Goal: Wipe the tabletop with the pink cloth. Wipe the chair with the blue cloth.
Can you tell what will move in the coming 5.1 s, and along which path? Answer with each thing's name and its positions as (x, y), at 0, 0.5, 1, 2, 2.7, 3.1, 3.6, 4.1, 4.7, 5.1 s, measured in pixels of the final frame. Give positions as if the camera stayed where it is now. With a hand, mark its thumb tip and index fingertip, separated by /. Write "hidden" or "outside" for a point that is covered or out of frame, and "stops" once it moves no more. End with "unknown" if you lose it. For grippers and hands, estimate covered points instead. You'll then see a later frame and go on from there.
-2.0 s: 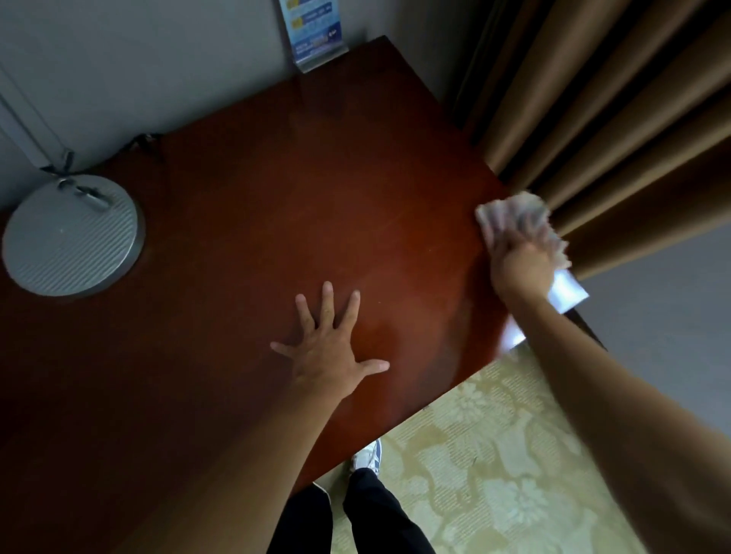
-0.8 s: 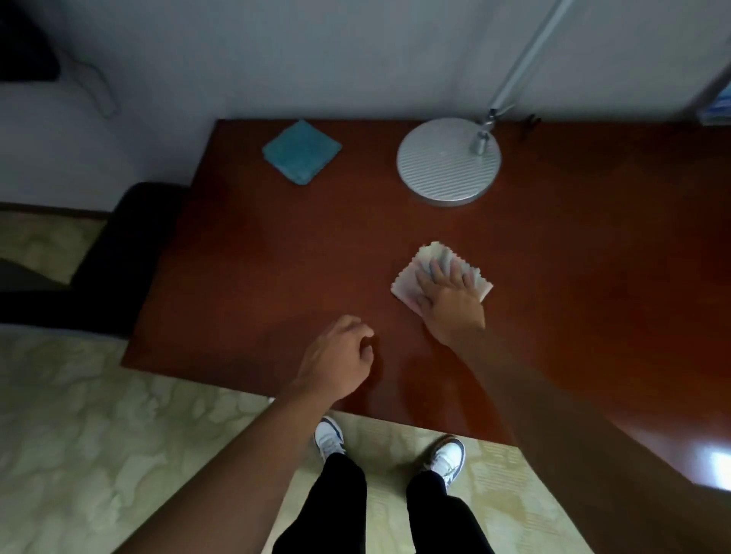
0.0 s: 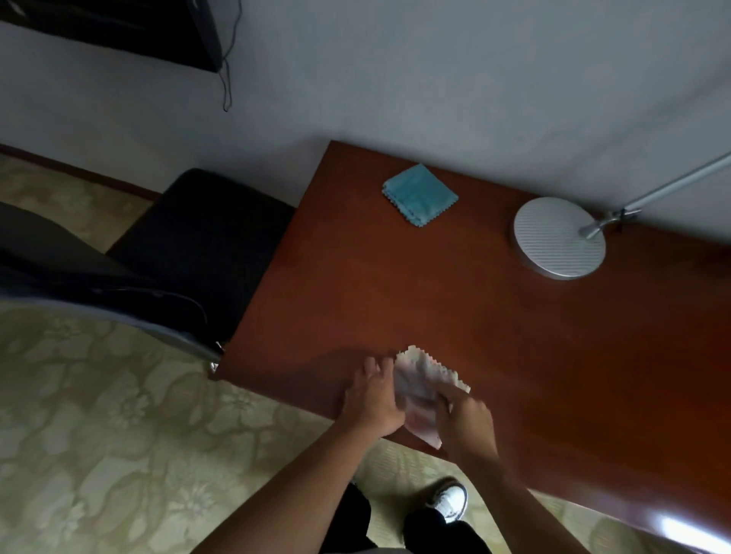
pink cloth: (427, 392) (434, 375) (469, 247) (471, 235) stops
blue cloth: (419, 194) (419, 194) (415, 195) (300, 301) outside outside outside outside outside (171, 244)
left hand: (403, 399)/(393, 368) (410, 351)/(410, 338) (437, 221)/(430, 202) (280, 298)/(284, 289) outside outside outside outside outside (84, 276)/(113, 246)
right hand: (440, 402)/(424, 385) (441, 386)/(432, 369) (474, 260)/(471, 248) (296, 270)/(295, 277) outside outside outside outside outside (48, 289)/(74, 259)

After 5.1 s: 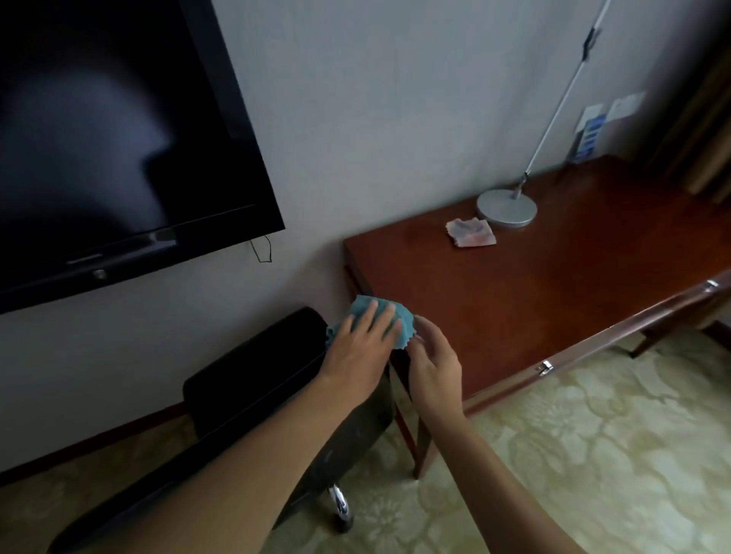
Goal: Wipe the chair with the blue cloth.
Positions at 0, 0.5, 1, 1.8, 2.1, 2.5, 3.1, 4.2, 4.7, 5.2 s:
blue cloth: (375, 322) (365, 325) (378, 339) (358, 374) (338, 396) (323, 408) (270, 435) (141, 474) (74, 491) (63, 492)
left hand: (377, 354)/(399, 308) (367, 355)/(349, 302) (350, 347)/(347, 322) (350, 382)/(332, 361) (319, 411)/(315, 375) (298, 421)/(297, 391) (227, 466)/(223, 431) (36, 506)/outside (1, 526)/outside (6, 519)/(22, 507)
right hand: (413, 337)/(409, 313) (382, 301)/(373, 293) (377, 346)/(398, 326) (332, 387)/(362, 367) (322, 405)/(345, 384) (317, 419)/(330, 391) (248, 443)/(249, 428) (133, 483)/(89, 481) (55, 514)/(2, 508) (53, 515)/outside

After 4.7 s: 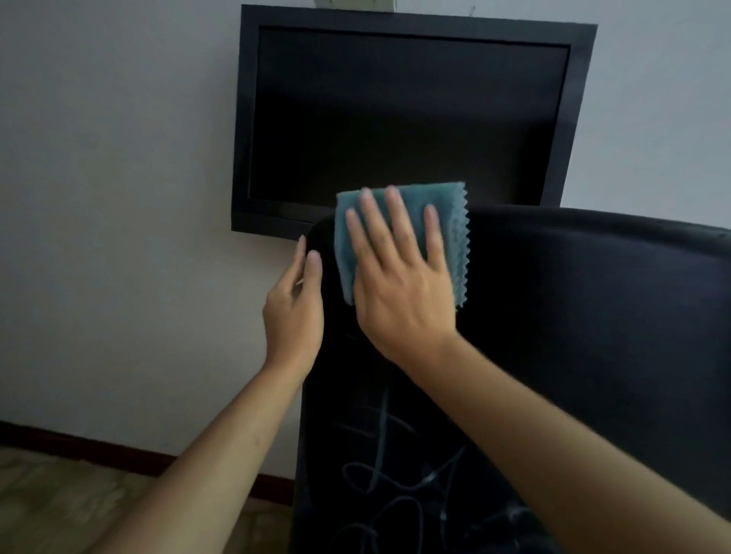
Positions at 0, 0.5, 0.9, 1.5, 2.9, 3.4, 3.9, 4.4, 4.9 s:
blue cloth: (402, 244) (356, 276) (355, 327) (370, 382) (483, 474) (520, 475) (652, 462) outside outside
left hand: (313, 253)/(304, 234) (297, 273)/(319, 267) (292, 350)/(311, 343) (311, 363)/(309, 339) (410, 387)/(382, 327) (437, 399)/(418, 338) (560, 429)/(603, 371) (590, 439)/(644, 397) (591, 445)/(645, 399)
right hand: (359, 270)/(360, 208) (317, 307)/(315, 248) (323, 351)/(313, 295) (353, 404)/(341, 346) (474, 503)/(457, 446) (504, 497)/(500, 444) (620, 475)/(652, 438) outside outside

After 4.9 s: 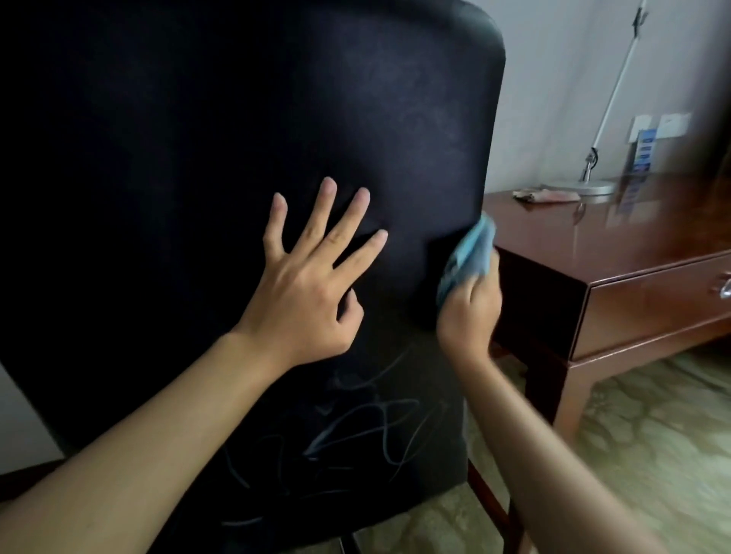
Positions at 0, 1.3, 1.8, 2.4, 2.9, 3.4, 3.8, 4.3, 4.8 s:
blue cloth: (467, 260) (462, 445) (456, 429) (443, 303) (428, 258) (394, 286) (336, 381) (330, 302) (326, 318)
left hand: (345, 284)/(377, 222) (394, 332)/(419, 307) (395, 336)/(416, 308) (395, 330)/(427, 301) (357, 338)/(403, 291) (339, 309)/(368, 286) (262, 315)/(296, 279) (249, 362)/(272, 321) (240, 362)/(263, 333)
right hand: (470, 270)/(471, 235) (461, 451)/(466, 426) (449, 450)/(476, 415) (396, 324)/(405, 282) (384, 276)/(396, 230) (347, 316)/(344, 272) (311, 409)/(287, 374) (300, 333)/(285, 292) (303, 344)/(282, 304)

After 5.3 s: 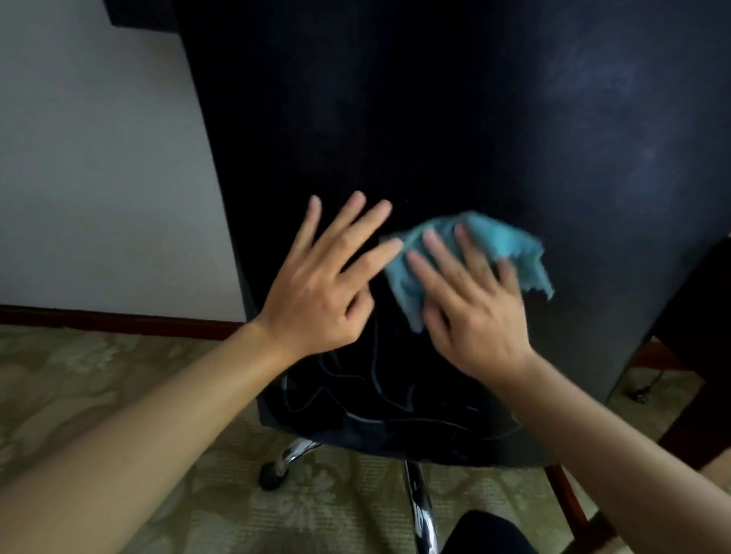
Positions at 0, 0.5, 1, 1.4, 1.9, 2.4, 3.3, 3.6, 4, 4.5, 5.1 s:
blue cloth: (464, 263) (388, 275) (355, 307) (316, 305) (287, 326) (276, 338) (283, 411) (258, 352) (277, 337) (311, 337) (350, 388)
left hand: (356, 268)/(389, 229) (305, 271)/(334, 235) (281, 270)/(308, 228) (242, 278)/(262, 280) (240, 329)/(261, 331) (252, 349)/(265, 349) (239, 369)/(262, 370) (227, 378)/(256, 379) (255, 391)/(272, 393) (269, 403)/(291, 405) (299, 407)/(332, 405)
right hand: (431, 288)/(417, 242) (362, 303)/(345, 264) (339, 327)/(324, 295) (307, 325)/(284, 290) (281, 351)/(255, 318) (271, 369)/(245, 335) (283, 430)/(253, 411) (249, 378)/(232, 350) (278, 364)/(258, 337) (311, 366)/(288, 335) (350, 417)/(329, 393)

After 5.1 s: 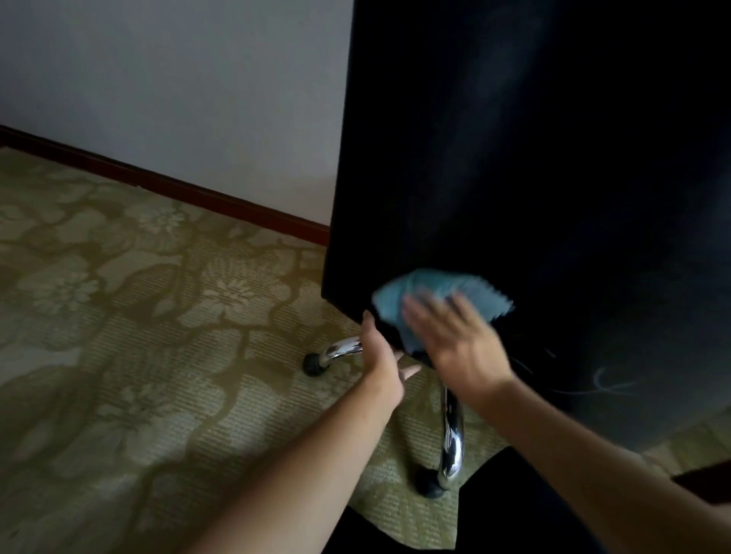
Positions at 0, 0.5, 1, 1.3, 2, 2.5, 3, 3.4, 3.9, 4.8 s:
blue cloth: (437, 304) (468, 314) (558, 309) (538, 363) (681, 347) outside outside (676, 411) (631, 293) outside
left hand: (372, 310)/(403, 317) (383, 316)/(409, 325) (391, 325)/(412, 332) (419, 338)/(439, 349) (471, 357)/(484, 373) (500, 366)/(503, 387) (520, 373)/(529, 402) (531, 376)/(552, 397) (503, 325)/(510, 339) outside
right hand: (432, 333)/(411, 303) (460, 338)/(439, 309) (536, 334)/(517, 302) (540, 378)/(508, 356) (661, 372)/(648, 330) (711, 384)/outside (713, 380)/outside (652, 393)/(707, 399) (584, 317)/(601, 265) outside

